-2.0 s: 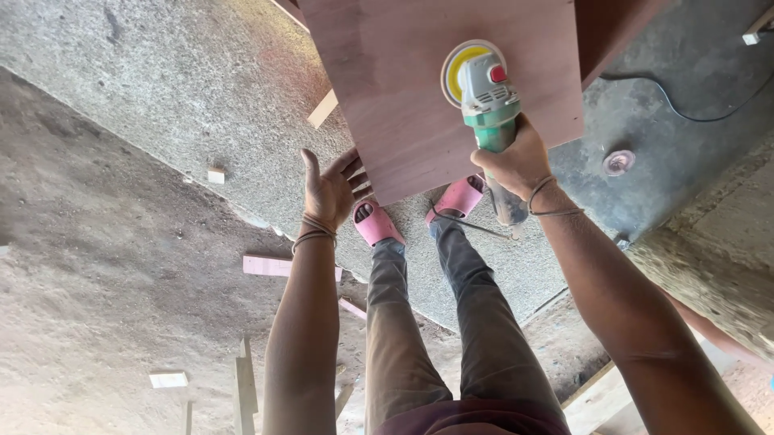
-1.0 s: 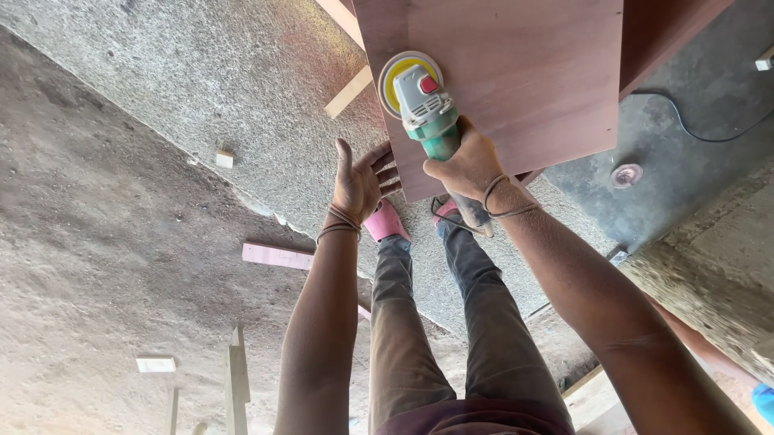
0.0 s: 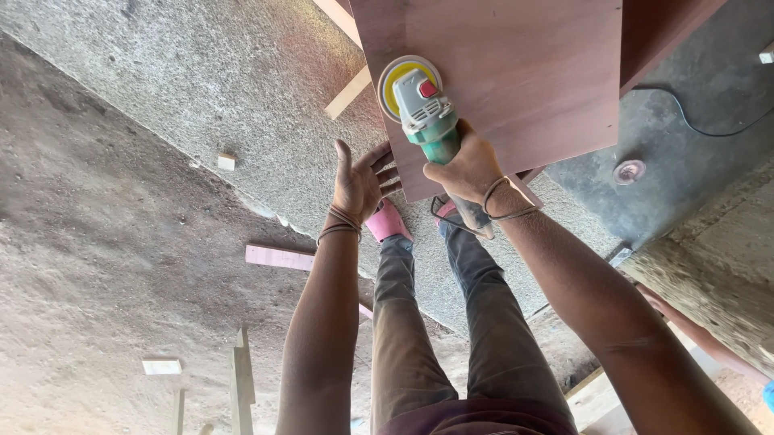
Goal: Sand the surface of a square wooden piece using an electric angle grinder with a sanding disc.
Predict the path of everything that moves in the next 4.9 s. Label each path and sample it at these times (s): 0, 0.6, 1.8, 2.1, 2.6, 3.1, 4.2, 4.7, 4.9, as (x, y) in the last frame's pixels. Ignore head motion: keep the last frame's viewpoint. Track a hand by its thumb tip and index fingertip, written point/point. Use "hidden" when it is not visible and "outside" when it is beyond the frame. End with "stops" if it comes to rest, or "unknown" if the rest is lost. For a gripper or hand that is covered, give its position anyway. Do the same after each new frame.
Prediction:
green and grey angle grinder with sanding disc: (433, 128) (459, 124) (496, 113) (435, 128) (411, 126) (430, 124) (433, 125) (466, 119) (482, 116)
left hand: (333, 143)/(395, 143) (326, 145)/(387, 144) (293, 149)/(354, 146) (311, 138)/(372, 137) (321, 138)/(385, 137) (320, 138)/(383, 138) (321, 137)/(385, 138) (318, 138)/(381, 140) (316, 139)/(377, 140)
right hand: (431, 166)/(440, 132) (453, 160)/(462, 129) (481, 155)/(491, 126) (430, 167)/(437, 135) (410, 165)/(418, 134) (427, 161)/(435, 134) (429, 161)/(438, 133) (459, 156)/(468, 128) (473, 153)/(482, 126)

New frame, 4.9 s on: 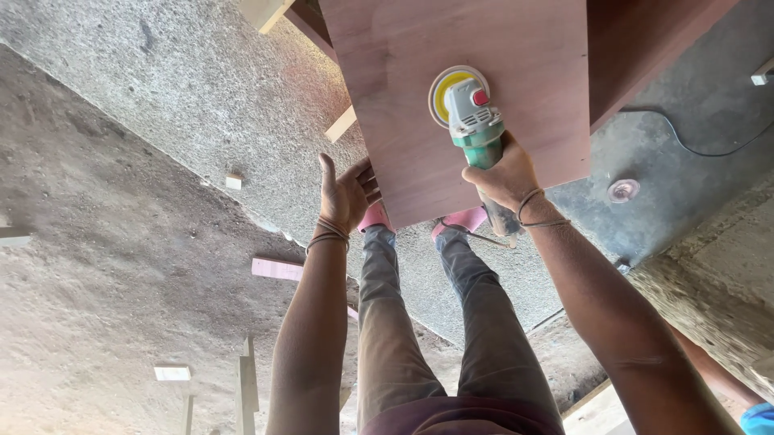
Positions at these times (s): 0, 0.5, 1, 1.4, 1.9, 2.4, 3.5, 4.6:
green and grey angle grinder with sanding disc: (478, 135) (503, 125) (408, 131) (414, 129) (420, 132) (415, 133) (498, 125) (409, 126)
right hand: (469, 171)/(478, 144) (484, 161)/(495, 135) (409, 170)/(417, 139) (413, 167)/(422, 137) (417, 170)/(425, 142) (414, 171)/(422, 143) (483, 160)/(493, 136) (408, 164)/(416, 132)

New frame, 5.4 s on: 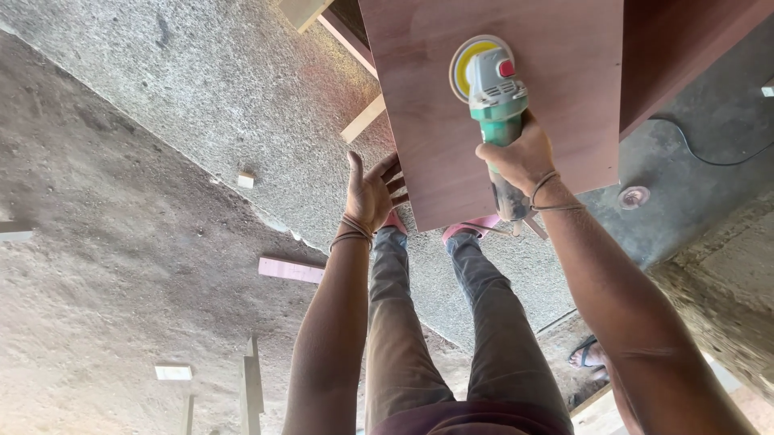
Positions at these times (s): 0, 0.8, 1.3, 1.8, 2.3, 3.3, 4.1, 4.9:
green and grey angle grinder with sanding disc: (498, 110) (450, 119) (435, 125) (454, 118) (479, 117) (487, 126) (444, 135) (515, 127)
right hand: (481, 147)/(491, 121) (442, 159)/(454, 132) (431, 162)/(442, 133) (449, 157)/(459, 128) (470, 155)/(480, 129) (474, 165)/(483, 137) (440, 172)/(451, 140) (501, 163)/(512, 139)

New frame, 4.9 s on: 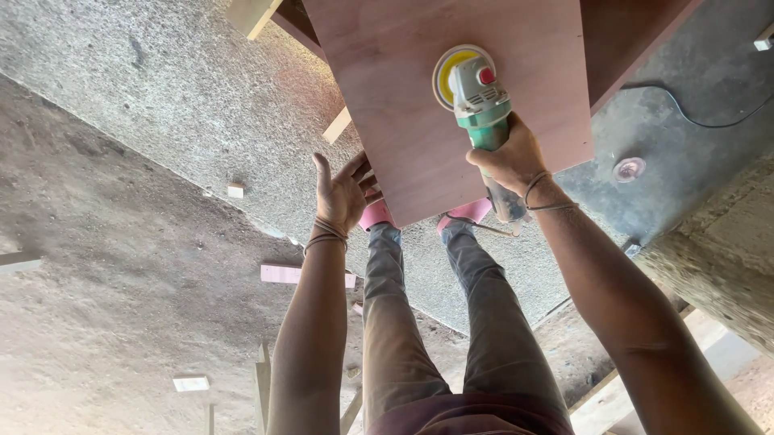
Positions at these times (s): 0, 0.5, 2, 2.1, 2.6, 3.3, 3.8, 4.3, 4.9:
green and grey angle grinder with sanding disc: (484, 116) (495, 97) (415, 109) (420, 106) (396, 114) (430, 107) (475, 97) (521, 89) (392, 111)
left hand: (312, 158)/(374, 151) (316, 155)/(375, 149) (310, 151)/(373, 138) (309, 151)/(373, 138) (308, 150)/(373, 138) (305, 152)/(366, 140) (300, 153)/(363, 142) (300, 151)/(362, 141) (297, 140)/(362, 125)
right hand: (473, 154)/(483, 128) (476, 141)/(488, 112) (415, 149)/(424, 118) (417, 147)/(426, 117) (399, 154)/(406, 121) (426, 146)/(435, 114) (466, 138)/(474, 107) (499, 131)/(510, 102) (396, 150)/(402, 113)

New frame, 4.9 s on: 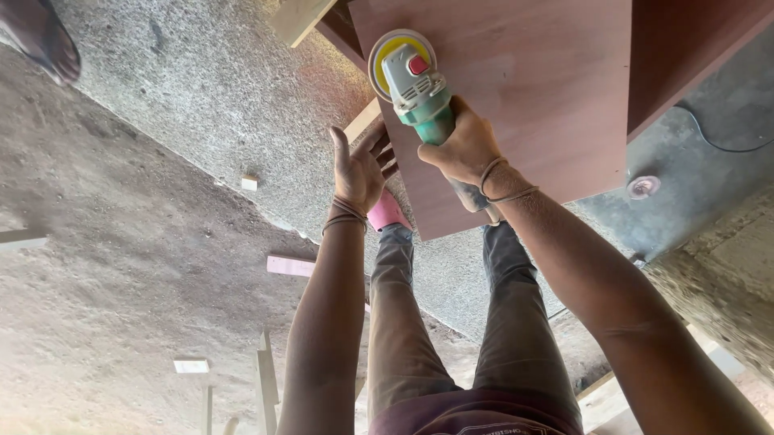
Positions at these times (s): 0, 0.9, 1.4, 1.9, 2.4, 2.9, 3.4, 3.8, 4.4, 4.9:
green and grey angle grinder with sanding disc: (426, 108) (430, 109) (440, 106) (466, 102) (511, 94) (491, 88) (425, 100) (436, 94) (463, 89) (500, 81)
right hand: (427, 147)/(435, 111) (430, 147)/(439, 113) (438, 146)/(447, 111) (459, 142)/(469, 108) (497, 137)/(508, 108) (477, 133)/(487, 102) (425, 140)/(434, 107) (436, 137)/(443, 104) (457, 132)/(467, 101) (488, 126)/(500, 94)

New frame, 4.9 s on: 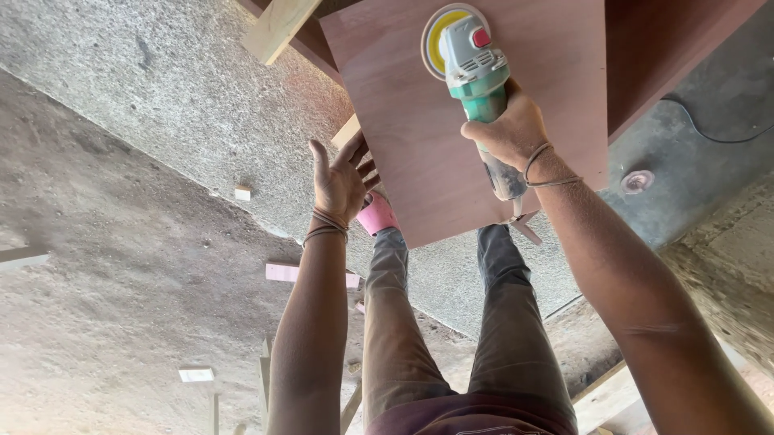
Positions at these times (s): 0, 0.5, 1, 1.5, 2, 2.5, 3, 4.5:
green and grey angle grinder with sanding disc: (479, 82) (494, 66) (399, 96) (416, 90) (399, 98) (413, 91) (435, 80) (382, 88)
right hand: (469, 127)/(480, 95) (475, 114)/(487, 81) (400, 140)/(407, 102) (415, 134)/(424, 101) (401, 141)/(408, 105) (412, 135)/(420, 99) (431, 126)/(440, 92) (385, 133)/(392, 102)

